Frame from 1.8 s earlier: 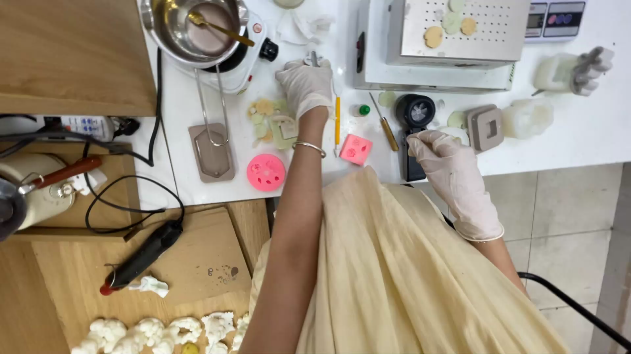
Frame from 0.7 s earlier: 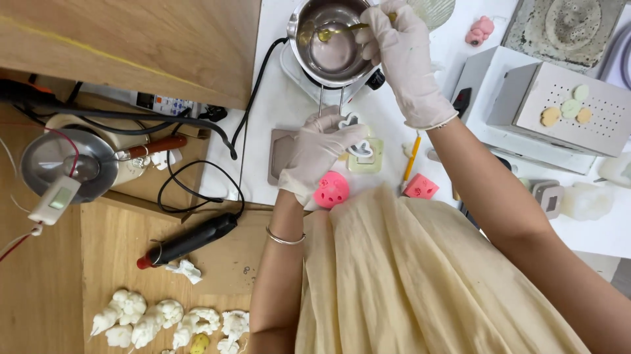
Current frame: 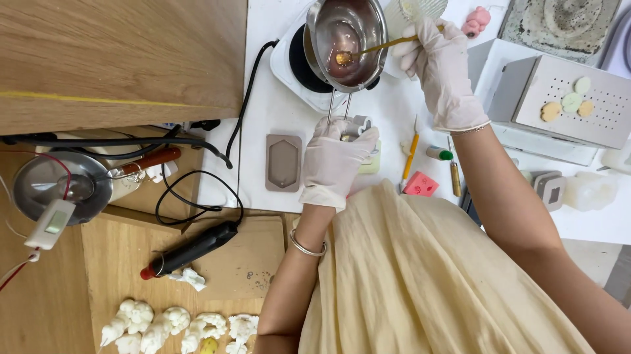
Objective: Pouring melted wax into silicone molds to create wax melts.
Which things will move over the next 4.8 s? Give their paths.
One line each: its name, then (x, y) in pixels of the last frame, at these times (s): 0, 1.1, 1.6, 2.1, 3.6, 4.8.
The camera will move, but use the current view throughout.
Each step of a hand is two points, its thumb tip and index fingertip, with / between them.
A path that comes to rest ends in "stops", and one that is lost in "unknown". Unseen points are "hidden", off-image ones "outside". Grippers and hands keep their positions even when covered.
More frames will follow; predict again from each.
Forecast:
long gold spoon: (386, 45) (392, 21) (365, 30) (367, 51) hidden (630, 118)
steel melting pot with wire handle: (347, 43) (331, 34) stops
grey figure-shaped silicone mold: (357, 133) (285, 96) (318, 62) (322, 64) (328, 63) (423, 96)
left hand: (373, 132)/(357, 127) (280, 80)/(279, 70) (284, 56)/(316, 46) (288, 60)/(319, 47) (294, 59)/(321, 46) (423, 77)/(421, 84)
right hand: (423, 18)/(414, 31) outside/(442, 4) (444, 1)/(430, 42) (405, 56)/(392, 57) unknown

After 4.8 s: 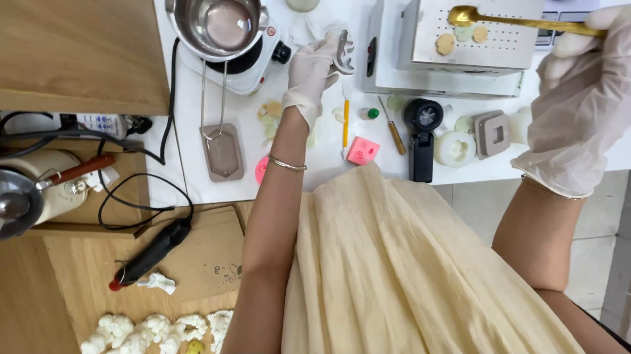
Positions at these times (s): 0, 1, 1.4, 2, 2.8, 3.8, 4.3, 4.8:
long gold spoon: (527, 24) (607, 35) (522, 5) outside outside outside outside outside
steel melting pot with wire handle: (217, 18) (217, 18) (217, 18) outside outside outside outside outside
grey figure-shaped silicone mold: (342, 52) (448, 13) (443, 9) stops
left hand: (334, 32)/(339, 40) outside/(434, 9) (304, 41)/(250, 25) (235, 64)/(236, 86) (241, 66)/(239, 86) (247, 62)/(243, 78) (244, 58)/(242, 75) (247, 59)/(247, 77)
right hand: (624, 27)/(585, 46) outside (601, 2)/(568, 21) outside outside outside outside outside

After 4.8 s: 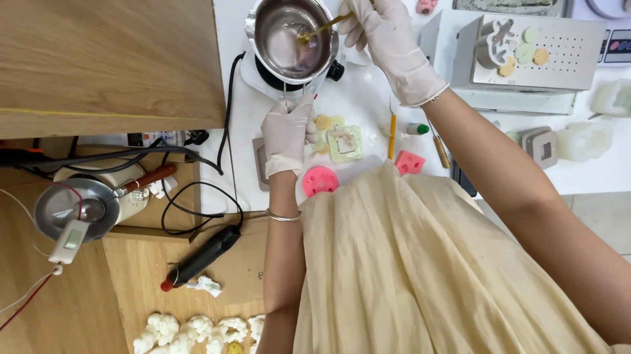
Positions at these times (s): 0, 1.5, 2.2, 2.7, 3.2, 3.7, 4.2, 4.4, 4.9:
long gold spoon: (330, 24) (539, 30) (424, 30) (340, 31) (337, 36) (391, 8) (515, 23) (532, 30) (518, 31)
right hand: outside/(346, 14) outside/(612, 57) (618, 36)/(589, 54) (378, 8)/(363, 21) (364, 11)/(361, 24) outside/(455, 7) outside/(615, 55) outside/(612, 63) outside/(607, 48)

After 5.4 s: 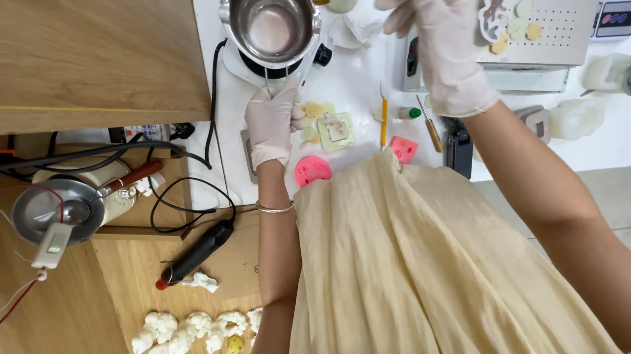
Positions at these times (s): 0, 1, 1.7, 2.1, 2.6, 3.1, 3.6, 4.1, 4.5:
long gold spoon: (462, 5) (369, 2) (507, 6) (506, 9) (411, 14) (326, 18) (371, 5) outside (563, 7)
right hand: outside/(398, 2) outside outside/(607, 33) outside/(603, 25) outside outside/(345, 0) outside outside/(624, 4) outside/(610, 19)

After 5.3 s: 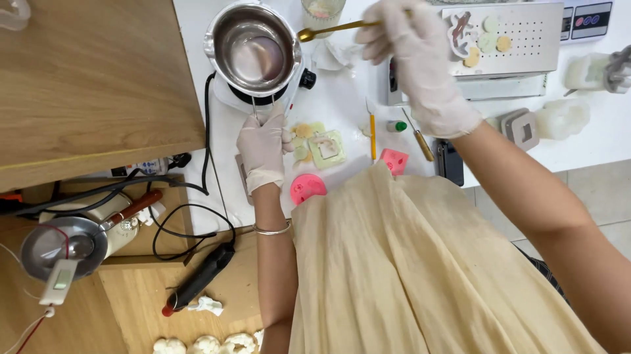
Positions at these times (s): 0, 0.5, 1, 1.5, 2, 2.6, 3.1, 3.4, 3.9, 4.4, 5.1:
long gold spoon: (345, 27) (295, 53) (346, 36) (513, 15) (505, 15) (428, 18) (299, 50) (302, 54) (447, 11) (520, 22) (534, 28)
right hand: (392, 6)/(374, 16) (323, 23)/(320, 35) (394, 11)/(379, 23) (594, 1)/(568, 26) (600, 4)/(558, 28) (494, 2)/(467, 10) (323, 31)/(315, 39) (332, 38)/(324, 44) outside/(488, 8) (590, 10)/(568, 25) (585, 41)/(564, 41)

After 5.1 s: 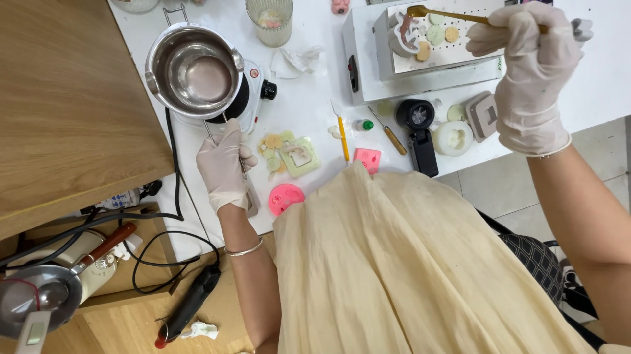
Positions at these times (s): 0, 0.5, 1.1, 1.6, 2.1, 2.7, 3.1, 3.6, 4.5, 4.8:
long gold spoon: (473, 18) (257, 52) (255, 55) (394, 16) (469, 14) (467, 20) (339, 14) (256, 63) (438, 14) (475, 18)
steel melting pot with wire handle: (194, 73) (202, 70) (200, 69) (195, 74) (198, 74) (197, 74) (204, 69) (209, 66) (196, 75) (197, 74)
right hand: (521, 27)/(504, 27) (282, 30)/(274, 38) (283, 31)/(276, 42) outside/(440, 10) outside/(505, 14) (509, 29)/(495, 26) (400, 4)/(379, 9) (277, 35)/(272, 45) outside/(480, 8) (523, 3)/(509, 13)

